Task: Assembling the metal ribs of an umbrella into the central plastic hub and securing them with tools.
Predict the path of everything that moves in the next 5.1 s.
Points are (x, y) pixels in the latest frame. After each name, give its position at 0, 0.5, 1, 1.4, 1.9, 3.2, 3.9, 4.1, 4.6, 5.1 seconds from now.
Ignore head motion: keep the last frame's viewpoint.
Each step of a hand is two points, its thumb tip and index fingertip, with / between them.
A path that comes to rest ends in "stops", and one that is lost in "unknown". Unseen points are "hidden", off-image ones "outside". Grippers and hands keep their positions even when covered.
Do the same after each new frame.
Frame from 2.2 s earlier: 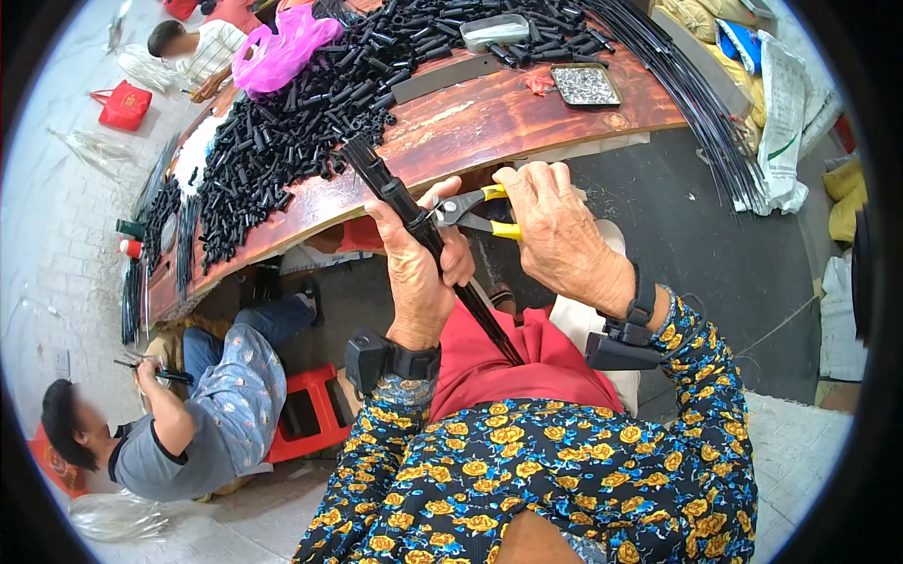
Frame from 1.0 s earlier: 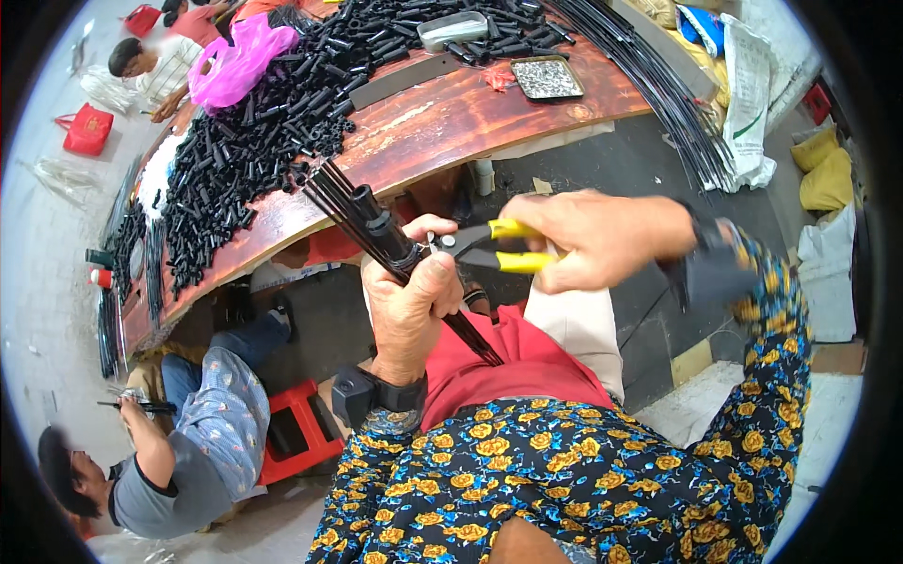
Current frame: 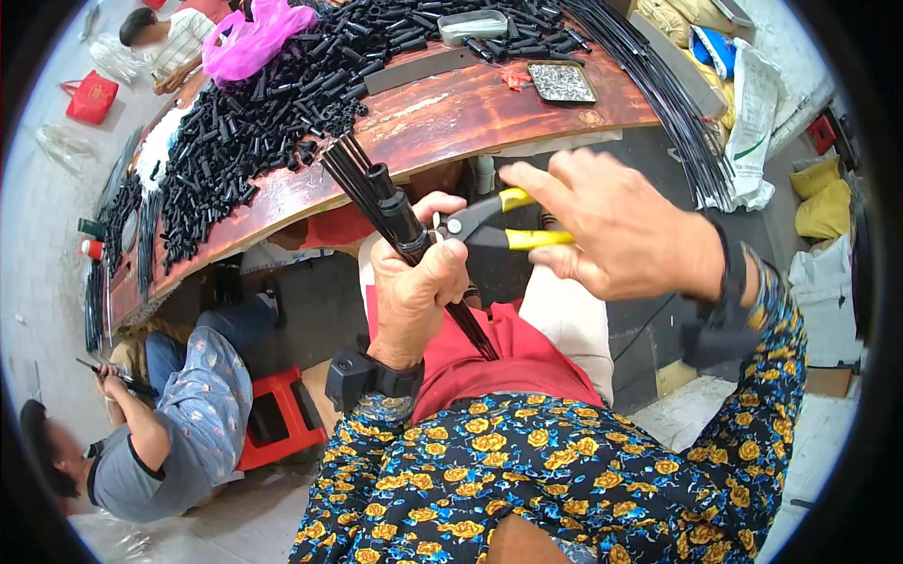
black umbrella rib bundle with hub: (415, 247) (420, 248) (426, 256) (421, 251) (411, 228) (413, 216) (418, 218) (427, 220) (416, 213) (416, 229)
yellow-handled end-cutting pliers: (505, 221) (511, 246) (520, 245) (514, 265) (548, 190) (518, 64) (591, 34) (582, 27) (565, 63) (483, 132)
left hand: (455, 242)/(460, 206) (463, 262)/(469, 211) (346, 236)/(484, 216) (345, 223)/(476, 203) (346, 203)/(458, 180) (359, 188)/(453, 187) (359, 188)/(457, 177) (369, 190)/(466, 177) (441, 193)/(448, 162) (448, 210)/(445, 172)
right hand: (541, 259)/(520, 185) (572, 306)/(573, 261) (600, 293)/(595, 295) (564, 318)/(551, 327) (573, 223)/(569, 213) (553, 79)/(546, 73) (567, 64)/(567, 57) (562, 61)/(563, 50) (525, 126)/(515, 108) (469, 209)/(459, 183)

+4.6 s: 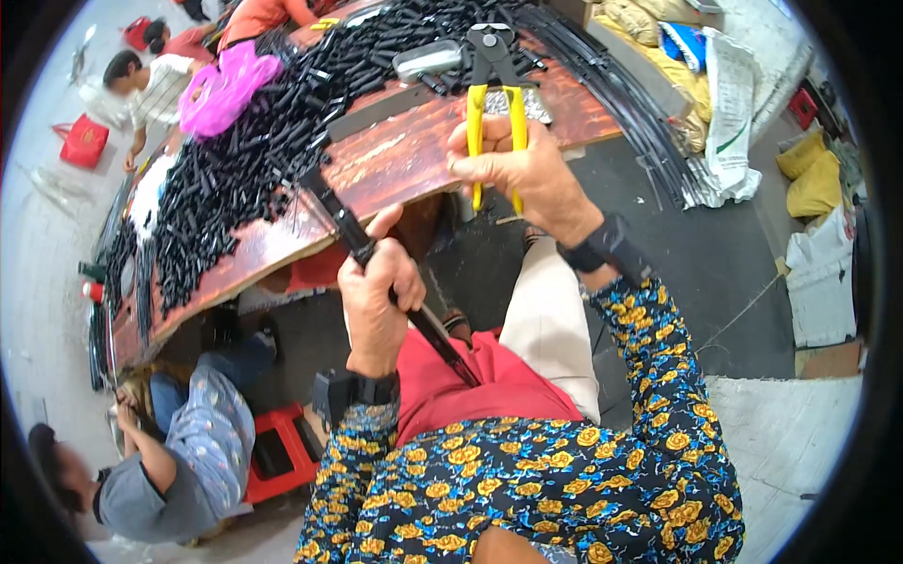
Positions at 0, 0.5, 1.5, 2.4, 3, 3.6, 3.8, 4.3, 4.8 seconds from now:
yellow-handled end-cutting pliers: (495, 96) (414, 182) (412, 199) (433, 196) (430, 202) (442, 190) (439, 194) (445, 197) (451, 182)
left hand: (387, 240)/(398, 208) (395, 256)/(394, 218) (322, 245)/(392, 217) (324, 244)/(398, 210) stops
right hand: (460, 167)/(453, 149) (408, 255)/(398, 232) (398, 241)/(385, 223) (403, 240)/(391, 221) (401, 245)/(391, 230) (402, 241)/(394, 223) (402, 242)/(394, 226) (408, 245)/(394, 227) (407, 237)/(396, 218)

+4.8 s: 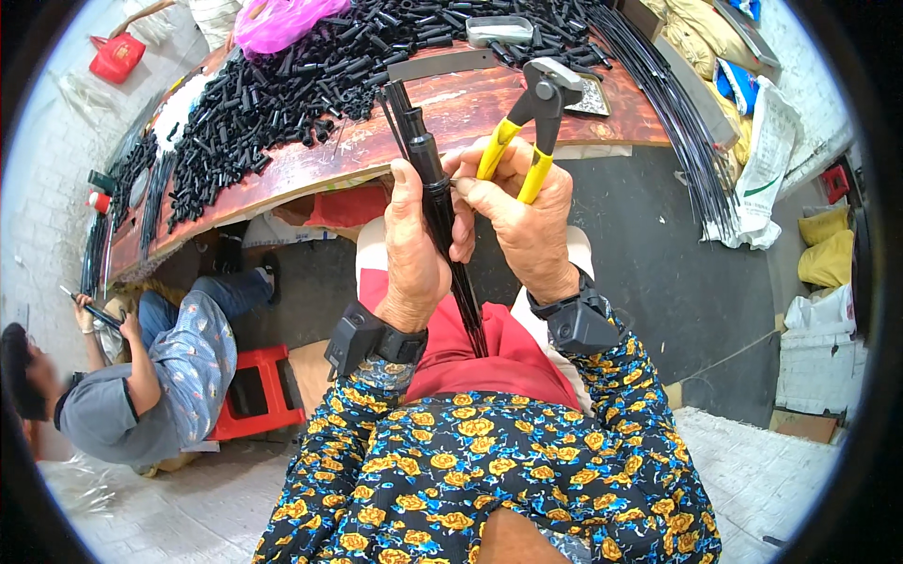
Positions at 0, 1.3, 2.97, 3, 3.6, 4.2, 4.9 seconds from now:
black umbrella rib bundle with hub: (439, 202) (442, 200) (422, 211) (427, 212) (408, 210) (407, 197) (432, 197)
yellow-handled end-cutting pliers: (526, 137) (515, 146) (486, 145) (493, 146) (494, 132) (512, 132) (510, 158)
left hand: (385, 166)/(464, 162) (390, 168)/(462, 167) (378, 175)/(445, 173) (384, 176)/(446, 176) (361, 188)/(447, 183) (367, 185)/(450, 202) (398, 185)/(459, 183)
right hand: (469, 181)/(463, 159) (467, 185)/(460, 162) (451, 187)/(445, 167) (453, 187)/(447, 167) (447, 185)/(444, 157) (459, 187)/(460, 157) (457, 193)/(454, 167)

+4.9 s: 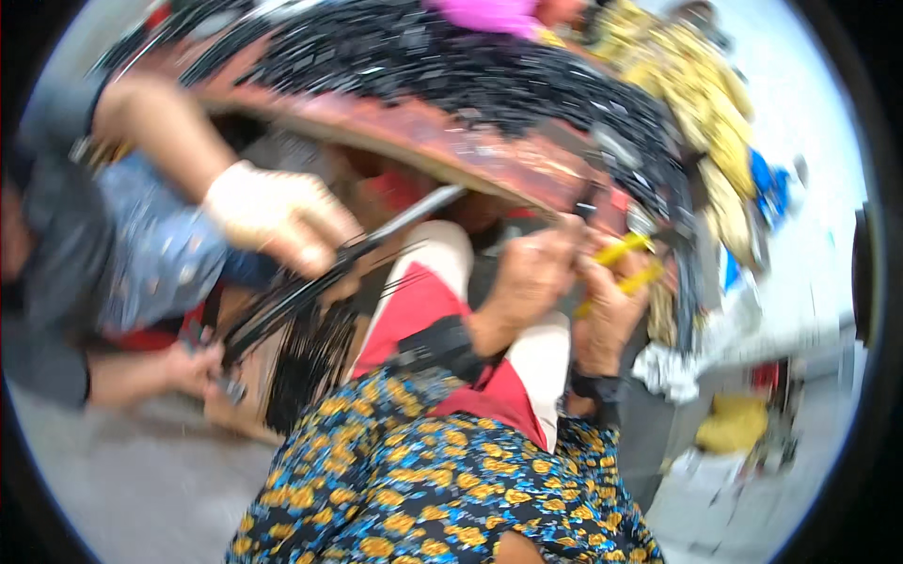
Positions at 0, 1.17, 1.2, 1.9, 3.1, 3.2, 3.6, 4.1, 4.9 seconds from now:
black umbrella rib bundle with hub: (571, 247) (556, 251) (556, 250) (543, 248) (558, 255) stops
yellow-handled end-cutting pliers: (642, 257) (619, 239) (620, 239) (628, 234) (622, 227) (624, 227) (632, 229) (634, 234) (619, 231)
left hand: (570, 223)/(585, 248) (539, 193)/(578, 237) (538, 192)/(577, 236) (530, 196)/(563, 231) (539, 199)/(571, 240) (548, 205)/(575, 241) (551, 205)/(575, 238) (554, 206)/(569, 231) (550, 208)/(566, 241)
right hand: (588, 255)/(594, 236) (589, 248)/(595, 231) (589, 248)/(595, 231) (591, 245)/(593, 233) (591, 265)/(590, 233) (593, 265)/(591, 231) (599, 256)/(596, 233) (608, 259)/(607, 240) (610, 257)/(610, 239)

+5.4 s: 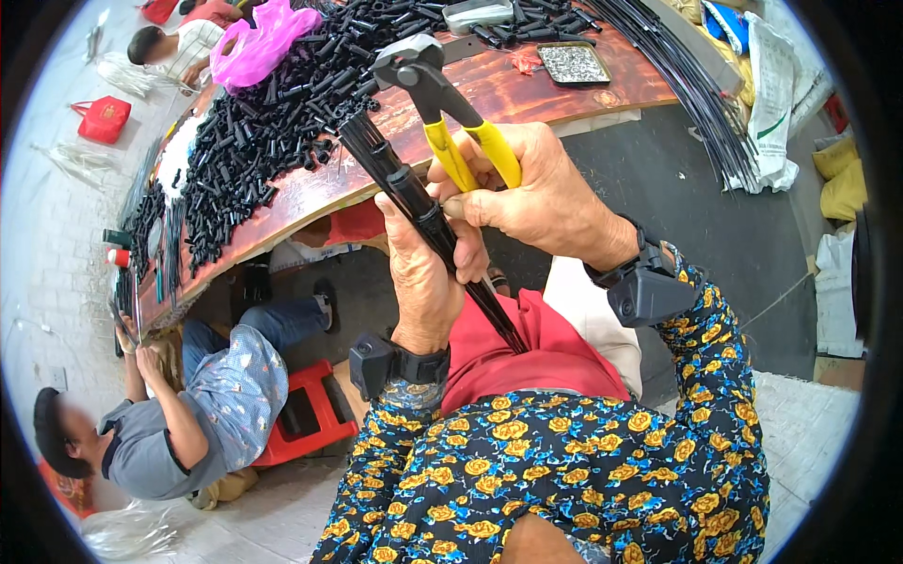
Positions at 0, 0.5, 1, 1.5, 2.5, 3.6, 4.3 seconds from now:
black umbrella rib bundle with hub: (433, 226) (430, 227) (411, 233) (410, 231) (408, 227) (396, 232) (398, 233)
yellow-handled end-cutting pliers: (456, 125) (462, 132) (488, 63) (515, 121) (482, 197) (468, 223) (469, 216)
left hand: (371, 208)/(455, 191) (369, 209)/(441, 191) (350, 216)/(434, 166) (345, 214)/(437, 169) (346, 212)/(436, 174) (340, 219)/(418, 190) (339, 220)/(425, 192)
right hand: (457, 207)/(437, 179) (458, 199)/(444, 190) (483, 109)/(479, 96) (538, 151)/(529, 129) (531, 192)/(499, 135) (510, 235)/(505, 205) (516, 216)/(505, 167)

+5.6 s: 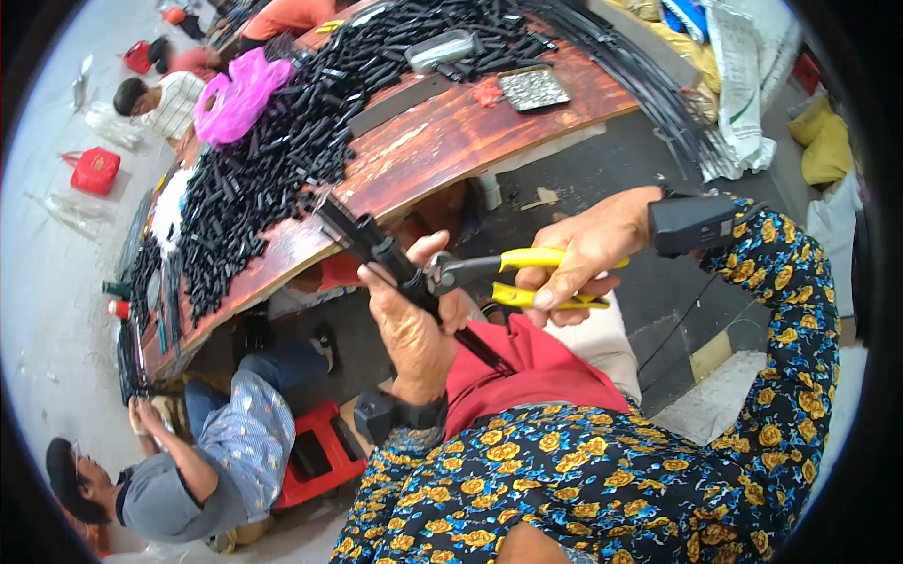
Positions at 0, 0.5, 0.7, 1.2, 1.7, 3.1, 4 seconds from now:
black umbrella rib bundle with hub: (415, 286) (381, 283) (394, 265) (400, 247) (403, 247) (406, 263) (412, 252)
yellow-handled end-cutting pliers: (502, 275) (552, 135) (526, 65) (500, 72) (504, 65) (481, 148) (456, 178)
left hand: (357, 283)/(439, 234) (327, 279)/(391, 231) (342, 260)/(412, 220) (354, 233)/(423, 209) (354, 233)/(423, 207) (439, 241)/(430, 213) (364, 245)/(407, 203)
right hand: (543, 315)/(551, 329) (564, 168)/(575, 171) (547, 94)/(546, 86) (529, 85)/(532, 80) (529, 84)/(526, 78) (448, 228)/(444, 209) (419, 222)/(424, 203)

